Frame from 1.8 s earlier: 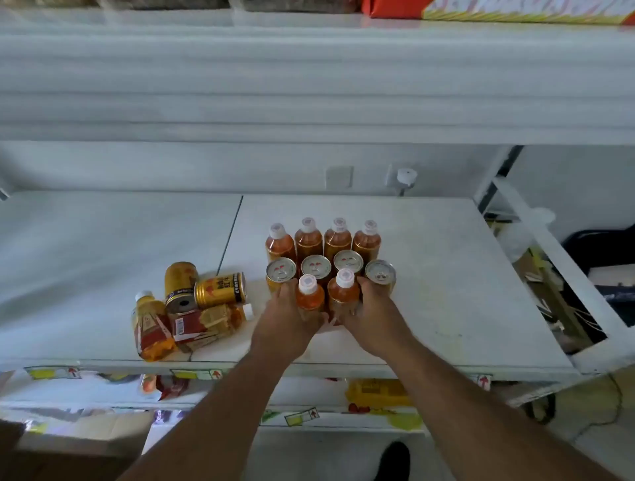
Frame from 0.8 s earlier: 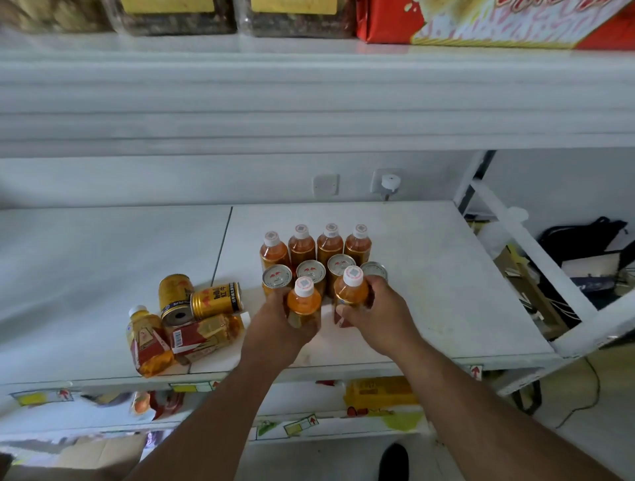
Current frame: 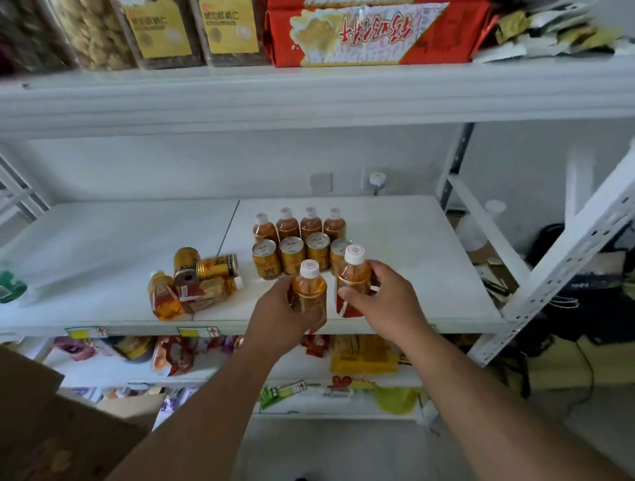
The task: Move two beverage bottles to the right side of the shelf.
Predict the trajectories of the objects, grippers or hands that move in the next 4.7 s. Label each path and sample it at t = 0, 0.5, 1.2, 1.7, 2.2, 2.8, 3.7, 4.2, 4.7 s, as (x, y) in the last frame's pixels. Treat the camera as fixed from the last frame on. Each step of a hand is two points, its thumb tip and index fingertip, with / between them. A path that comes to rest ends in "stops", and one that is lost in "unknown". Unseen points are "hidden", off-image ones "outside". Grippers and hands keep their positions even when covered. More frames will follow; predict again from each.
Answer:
amber drink bottle with white cap: (310, 292) (330, 318) (354, 318) (403, 276) (412, 249) (407, 223) (410, 218) stops
amber drink bottle with white cap: (353, 282) (383, 309) (409, 311) (453, 262) (457, 234) (441, 212) (435, 218) stops
left hand: (320, 310)/(309, 282) (341, 339)/(327, 306) (361, 337)/(353, 304) (420, 287)/(406, 260) (425, 255)/(412, 233) (417, 226)/(408, 212) (410, 219)/(415, 212) (425, 222)/(417, 205) (412, 238)/(405, 215)
right hand: (342, 286)/(356, 260) (371, 315)/(381, 288) (395, 318)/(406, 298) (442, 264)/(451, 248) (448, 234)/(460, 218) (433, 210)/(445, 201) (423, 217)/(435, 212) (427, 215)/(439, 209) (429, 236)/(441, 224)

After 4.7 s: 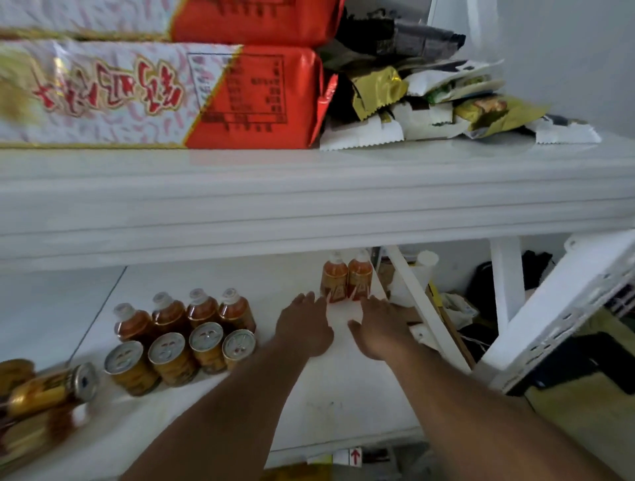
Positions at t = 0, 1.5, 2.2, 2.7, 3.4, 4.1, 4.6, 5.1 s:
amber drink bottle with white cap: (203, 310) (203, 310) (203, 310) (203, 310) (203, 310) (205, 311) (200, 299) (195, 284)
amber drink bottle with white cap: (236, 311) (236, 311) (236, 311) (236, 311) (236, 311) (233, 309) (240, 307) (240, 281)
left hand: (328, 323)/(321, 289) outside/(186, 439) outside/(99, 442) (151, 425)/(145, 381) (175, 315)/(180, 279) (192, 320)/(196, 308) unknown
right hand: (349, 317)/(365, 296) (228, 473)/(254, 407) outside/(179, 420) (191, 405)/(221, 363) (224, 323)/(246, 297) (229, 324)/(229, 317) (228, 320)/(234, 300) (222, 284)/(232, 263)

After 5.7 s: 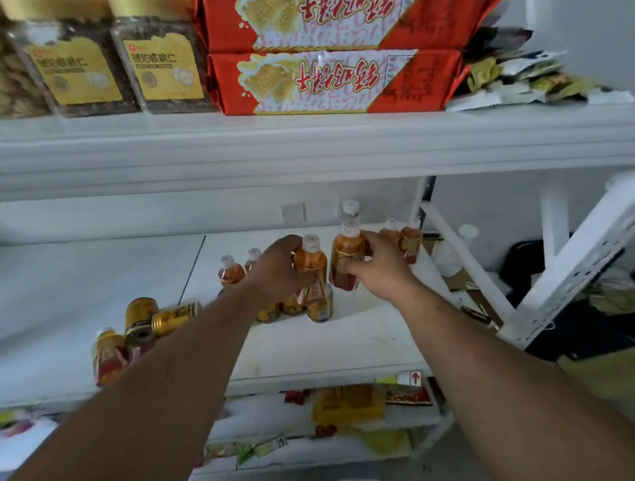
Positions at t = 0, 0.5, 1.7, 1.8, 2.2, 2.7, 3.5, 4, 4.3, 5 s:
amber drink bottle with white cap: (311, 270) (335, 318) (447, 338) (445, 331) (418, 289) (406, 267) (397, 260) stops
amber drink bottle with white cap: (347, 257) (378, 295) (487, 308) (482, 302) (453, 269) (434, 256) (418, 259) stops
left hand: (315, 276)/(312, 253) (343, 325)/(333, 287) (467, 347)/(446, 307) (465, 340)/(444, 301) (431, 290)/(421, 266) (417, 267)/(415, 252) (405, 266)/(391, 251) (402, 264)/(382, 254) (404, 270)/(379, 257) (405, 304)/(383, 280)
right hand: (340, 262)/(345, 240) (374, 302)/(384, 265) (491, 316)/(491, 281) (487, 310)/(487, 276) (449, 270)/(454, 247) (427, 254)/(433, 244) (416, 264)/(433, 257) (417, 262)/(422, 264) (420, 271)/(432, 270) (419, 299)/(425, 273)

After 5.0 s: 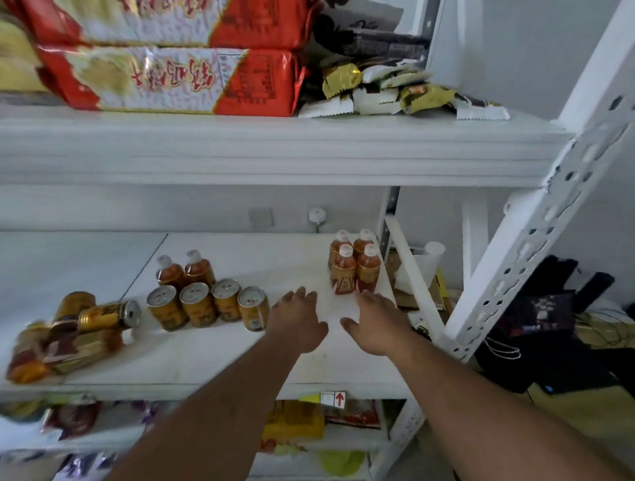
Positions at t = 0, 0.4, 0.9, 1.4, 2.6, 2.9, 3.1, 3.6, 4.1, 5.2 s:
amber drink bottle with white cap: (171, 275) (171, 275) (171, 275) (171, 275) (171, 275) (171, 275) (171, 275) (171, 274) (163, 271) (125, 290)
amber drink bottle with white cap: (198, 270) (198, 270) (198, 270) (198, 270) (198, 270) (198, 270) (198, 270) (199, 273) (197, 269) (183, 265)
left hand: (327, 319)/(313, 292) (308, 395)/(288, 354) (197, 440)/(180, 388) (73, 462)/(67, 405) (134, 293)/(126, 268) (146, 277)/(142, 254) (157, 276)/(156, 254) (164, 281)/(161, 277) (158, 277)/(159, 272) (123, 296)/(124, 271)
right hand: (342, 315)/(358, 288) (325, 376)/(340, 337) (225, 428)/(247, 373) (103, 450)/(144, 391) (159, 292)/(185, 286) (167, 274)/(200, 261) (171, 273)/(205, 257) (172, 276)/(184, 276) (176, 271)/(183, 274) (150, 269)/(163, 253)

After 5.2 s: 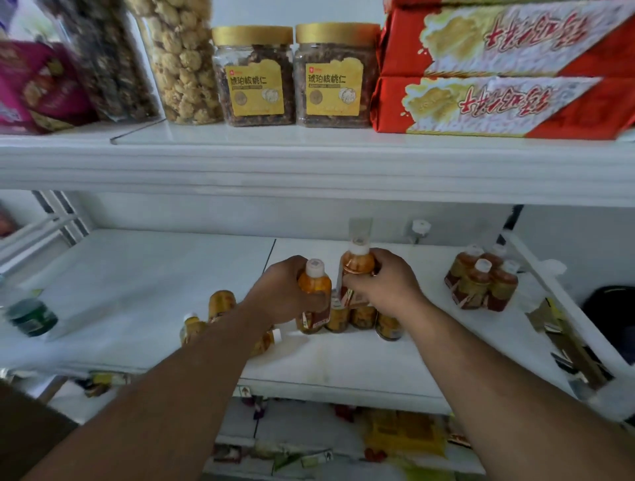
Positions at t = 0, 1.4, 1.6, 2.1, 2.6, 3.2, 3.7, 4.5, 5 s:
amber drink bottle with white cap: (314, 295) outside outside (560, 420) (503, 326) (500, 307) (489, 310) (484, 303) (483, 304)
amber drink bottle with white cap: (356, 274) outside outside (623, 414) (544, 323) (530, 307) (517, 312) (512, 304) (512, 306)
left hand: (328, 301)/(318, 277) outside outside (615, 448)/(572, 394) (527, 333)/(514, 307) (519, 315)/(519, 295) (508, 323)/(486, 311) (502, 316)/(469, 301) (487, 332)/(464, 303)
right hand: (344, 276)/(350, 262) outside outside (611, 423)/(615, 384) (531, 321)/(538, 303) (517, 306)/(524, 301) (509, 322)/(518, 317) (507, 319)/(519, 313) (511, 335)/(520, 328)

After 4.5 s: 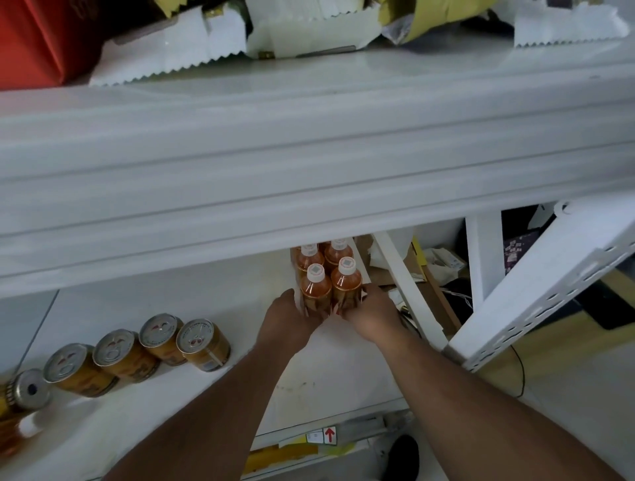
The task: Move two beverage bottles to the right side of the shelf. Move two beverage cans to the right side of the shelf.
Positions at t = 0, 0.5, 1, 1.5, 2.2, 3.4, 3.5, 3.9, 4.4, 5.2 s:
gold beverage can: (165, 339) (165, 339) (165, 339) (165, 339) (165, 339) (165, 339) (165, 339) (170, 338) (171, 333) (125, 334)
gold beverage can: (203, 344) (203, 344) (203, 344) (203, 344) (203, 344) (205, 343) (206, 342) (213, 339) (216, 334) (198, 331)
left hand: (327, 308)/(300, 293) (303, 339)/(284, 303) (302, 429)/(271, 378) outside outside (133, 378)/(124, 328) (138, 367)/(125, 315) (161, 356)/(149, 324) (159, 352)/(150, 325) (105, 358)/(98, 316)
right hand: (338, 306)/(357, 290) (331, 334)/(349, 316) (322, 412)/(335, 353) outside/(266, 438) outside (157, 391)/(202, 359) (155, 389)/(202, 357) (164, 370)/(198, 342) (178, 360)/(203, 325) (141, 367)/(167, 321)

